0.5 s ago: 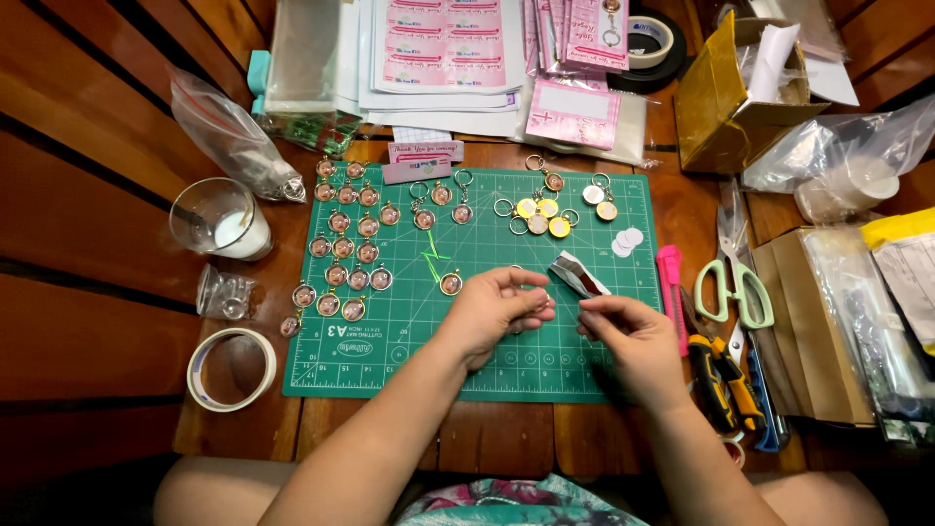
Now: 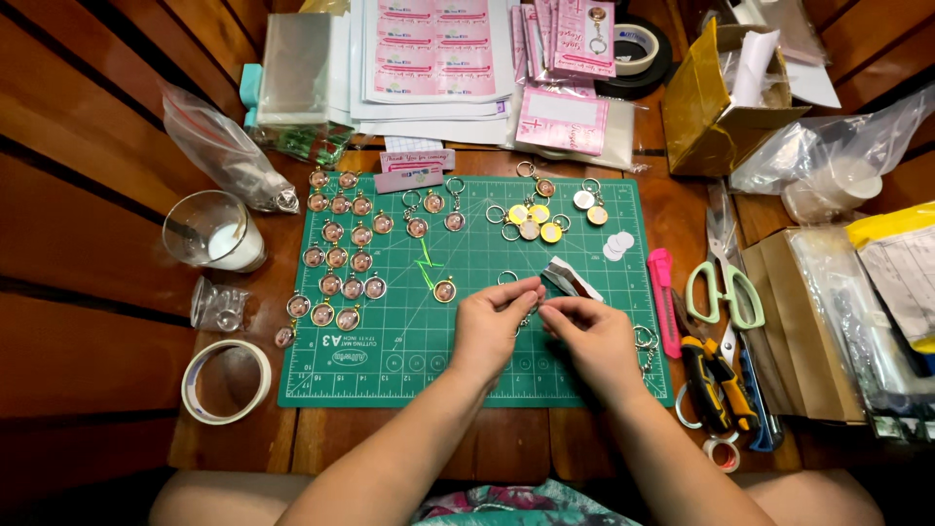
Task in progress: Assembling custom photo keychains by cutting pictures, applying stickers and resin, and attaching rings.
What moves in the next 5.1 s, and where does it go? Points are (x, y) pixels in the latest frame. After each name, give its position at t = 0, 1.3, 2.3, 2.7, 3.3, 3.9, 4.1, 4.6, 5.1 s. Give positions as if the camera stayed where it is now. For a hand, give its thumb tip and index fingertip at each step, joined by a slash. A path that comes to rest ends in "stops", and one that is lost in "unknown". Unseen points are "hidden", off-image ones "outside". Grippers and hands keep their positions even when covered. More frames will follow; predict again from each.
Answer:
small metal jump ring: hidden hidden (554, 263) (547, 262) (558, 255) (539, 261) (540, 260) (541, 255) (534, 260)
left hand: (538, 295)/(538, 276) (504, 259)/(498, 257) (523, 260)/(546, 283) (534, 254)/(542, 259) (525, 253)/(524, 248) (536, 264)/(538, 257) (536, 265)/(542, 258) (535, 265)/(543, 259) (475, 279)/(456, 256)
right hand: (544, 310)/(544, 306) (542, 303)/(540, 297) (564, 270)/(569, 274) (553, 271)/(558, 272) (566, 264)/(560, 245) (545, 264)/(544, 254) (547, 267)/(544, 255) (545, 257)/(544, 249) (551, 258)/(553, 249)

